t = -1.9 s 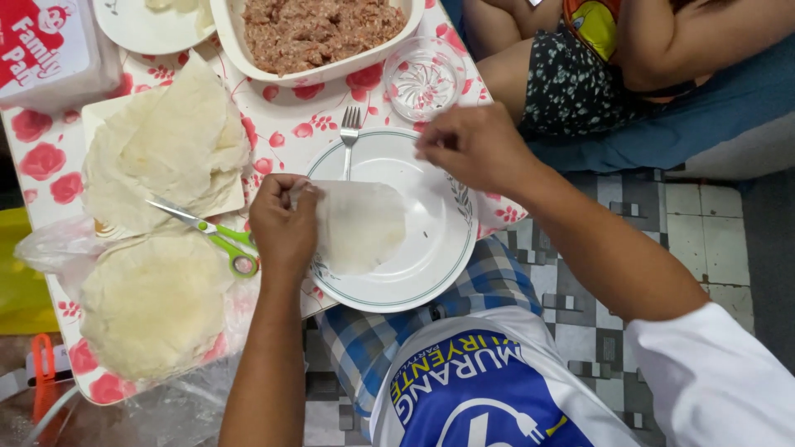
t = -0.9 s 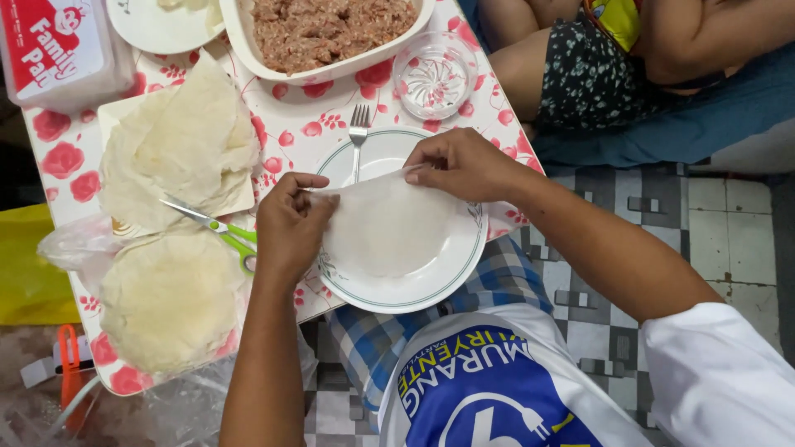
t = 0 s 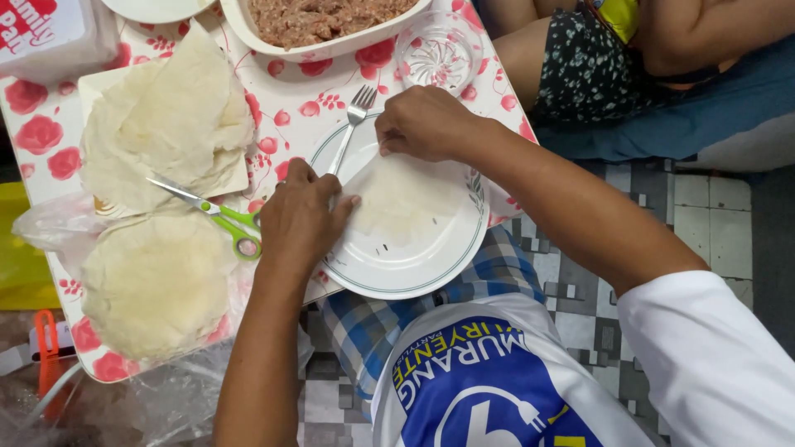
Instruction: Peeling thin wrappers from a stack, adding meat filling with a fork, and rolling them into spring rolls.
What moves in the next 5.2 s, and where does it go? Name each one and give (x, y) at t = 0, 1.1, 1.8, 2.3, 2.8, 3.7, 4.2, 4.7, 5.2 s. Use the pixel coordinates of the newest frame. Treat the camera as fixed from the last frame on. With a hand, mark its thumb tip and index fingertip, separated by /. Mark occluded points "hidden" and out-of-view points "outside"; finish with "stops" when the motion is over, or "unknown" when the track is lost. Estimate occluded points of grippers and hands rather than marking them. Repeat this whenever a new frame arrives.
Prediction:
thin translucent spring roll wrapper: (397, 201) (389, 221) (393, 217) (393, 217) (393, 217) (393, 217) (393, 217) (426, 229) (414, 221)
metal fork: (348, 132) (331, 127) (310, 137) (258, 104) (323, 111) (387, 120) (395, 124) (390, 137) (378, 124)
left hand: (348, 199)/(336, 194) (321, 189)/(319, 176) (291, 192)/(290, 174) (252, 153)/(247, 140) (318, 163)/(303, 143) (369, 191)/(352, 169) (378, 194)/(362, 178) (402, 236)/(394, 202) (359, 201)/(357, 182)
right hand: (386, 151)/(386, 144) (364, 180)/(340, 153) (377, 170)/(370, 149) (376, 172)/(370, 146) (360, 145)/(363, 134) (387, 170)/(346, 157) (379, 198)/(346, 164) (417, 157)/(416, 173) (389, 145)/(377, 160)

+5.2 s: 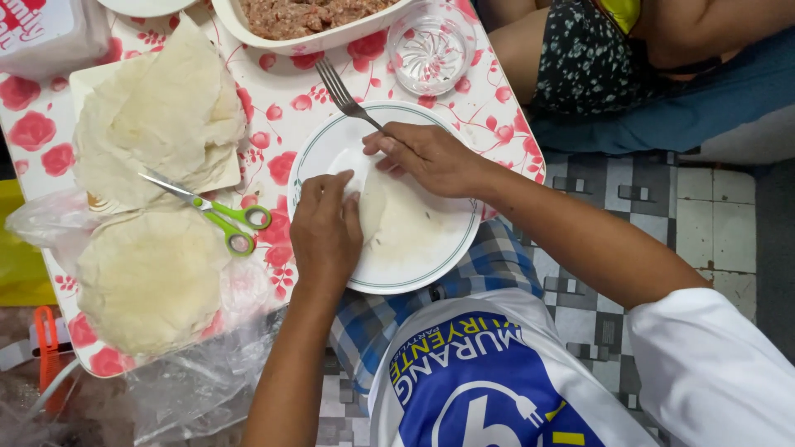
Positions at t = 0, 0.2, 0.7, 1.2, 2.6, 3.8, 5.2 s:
thin translucent spring roll wrapper: (404, 214) (403, 217) (397, 215) (398, 215) (381, 203) (389, 211) (396, 202)
metal fork: (363, 114) (362, 114) (358, 116) (360, 104) (363, 90) (349, 84) outside
left hand: (350, 194)/(347, 175) (397, 213)/(367, 168) (350, 195)/(346, 169) (375, 203)/(354, 163) (340, 178)/(340, 144) (336, 208)/(326, 175) (327, 216)/(336, 190)
right hand: (378, 137)/(367, 152) (373, 137)/(359, 155) (370, 140)/(355, 155) (373, 127)/(354, 137) (360, 114)/(342, 134) (355, 114)/(334, 135) outside

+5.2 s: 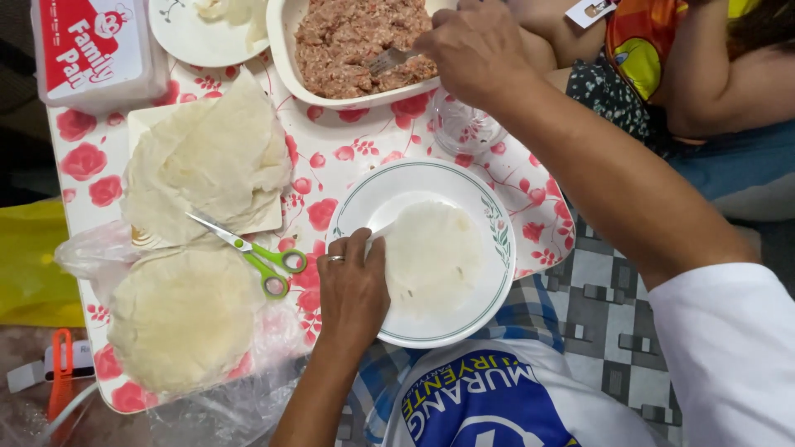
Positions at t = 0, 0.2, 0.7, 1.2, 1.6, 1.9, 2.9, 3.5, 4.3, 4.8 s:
metal fork: (405, 55) (399, 71) (402, 78) (428, 58) (451, 106) (462, 223) (486, 230) (478, 173) (392, 64) (382, 84)
dollop of minced meat filling: hidden hidden hidden hidden (394, 106) (423, 251) (431, 267) stops
left hand: (365, 265)/(377, 242) (361, 263)/(376, 235) (371, 260)/(381, 243) (367, 251)/(372, 225) (365, 257)/(375, 230) (378, 251)/(387, 230) (394, 280)/(434, 268) (401, 276)/(407, 245) (400, 273)/(402, 242) (400, 271)/(401, 240)
right hand: (453, 41)/(425, 52) (419, 55)/(403, 63) (419, 72)/(406, 69) (442, 59)/(432, 55) (473, 109)/(461, 101) (484, 214)/(472, 212) (513, 223)/(512, 221) (504, 178)/(496, 172) (424, 55)/(411, 63) (418, 73)/(404, 82)

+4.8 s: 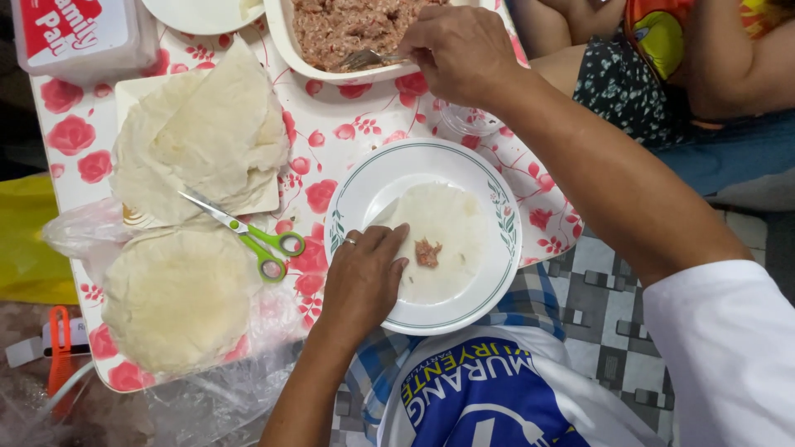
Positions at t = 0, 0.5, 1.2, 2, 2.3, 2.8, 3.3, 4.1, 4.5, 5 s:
metal fork: (385, 58) (407, 50) (474, 183) (488, 232) (502, 231) (483, 157) hidden hidden hidden hidden
small bit of minced meat filling: hidden (365, 51) (422, 202) (428, 245) (426, 246) (426, 247) (428, 249) hidden hidden hidden
left hand: (401, 259)/(403, 226) (401, 257)/(402, 225) (390, 253)/(413, 211) (403, 262)/(443, 249) (402, 265)/(440, 259) (394, 269)/(442, 248) (416, 284)/(411, 233) (394, 267)/(399, 233) (421, 280)/(417, 251) (423, 277)/(417, 256)
right hand: (424, 47)/(408, 57) (428, 46)/(423, 47) (504, 175)/(485, 176) (520, 227)/(504, 222) (538, 227)/(523, 221) (526, 157)/(511, 146) (466, 39)/(460, 45) (422, 267)/(420, 254) (428, 277)/(428, 259) (439, 274)/(434, 257)

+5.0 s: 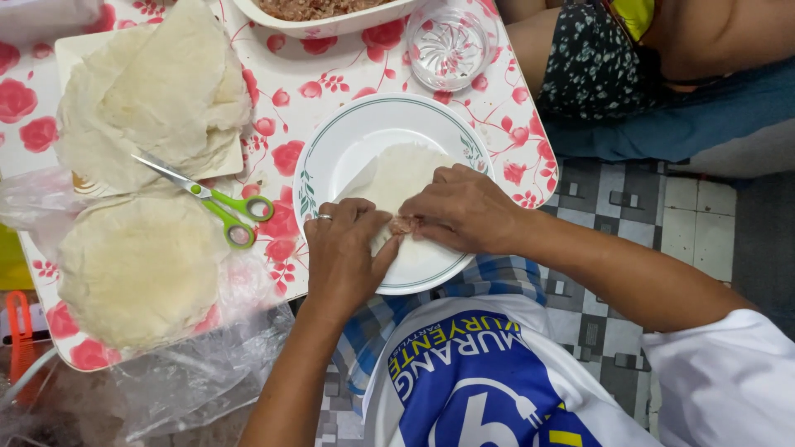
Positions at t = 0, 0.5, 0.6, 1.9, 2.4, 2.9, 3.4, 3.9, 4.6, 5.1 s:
right hand: (410, 231)/(405, 214) (415, 230)/(413, 219) (410, 235)/(408, 220) (409, 228)/(411, 220) (431, 217)/(431, 201) (434, 204)/(423, 203) (425, 224)/(418, 216) (415, 224)/(413, 219) (401, 234)/(401, 226) (421, 225)/(419, 218)

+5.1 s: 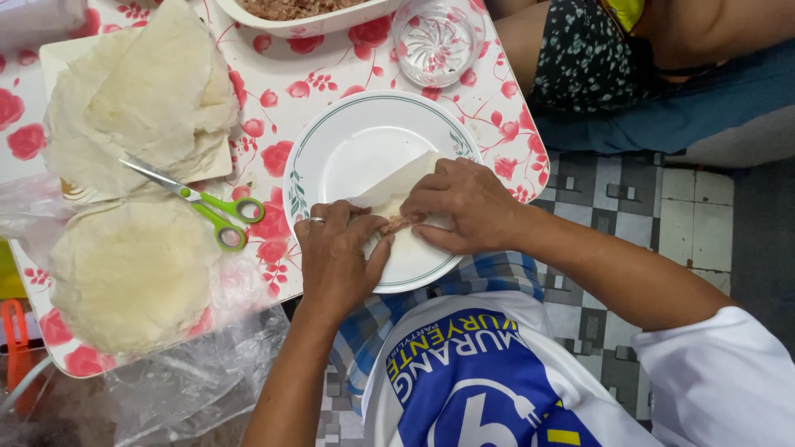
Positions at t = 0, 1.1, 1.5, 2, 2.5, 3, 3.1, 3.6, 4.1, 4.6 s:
dollop of minced meat filling: (396, 225) (400, 224) (405, 221) (401, 222) (392, 227) (383, 231) (384, 231) (381, 234) (381, 236) (386, 230)
left hand: (386, 235)/(383, 224) (391, 232)/(391, 221) (393, 235)/(386, 214) (391, 233)/(389, 221) (386, 236)/(384, 222) (383, 236)/(384, 224) (384, 237)/(383, 222) (357, 228)/(368, 209) (355, 228)/(364, 213) (365, 235)/(370, 220)
right hand: (411, 222)/(409, 216) (421, 222)/(415, 217) (426, 223)/(412, 199) (423, 218)/(414, 213) (407, 225)/(402, 219) (391, 230)/(388, 228) (395, 230)/(390, 230) (388, 232)/(383, 229) (382, 238)/(382, 232) (390, 233)/(384, 222)

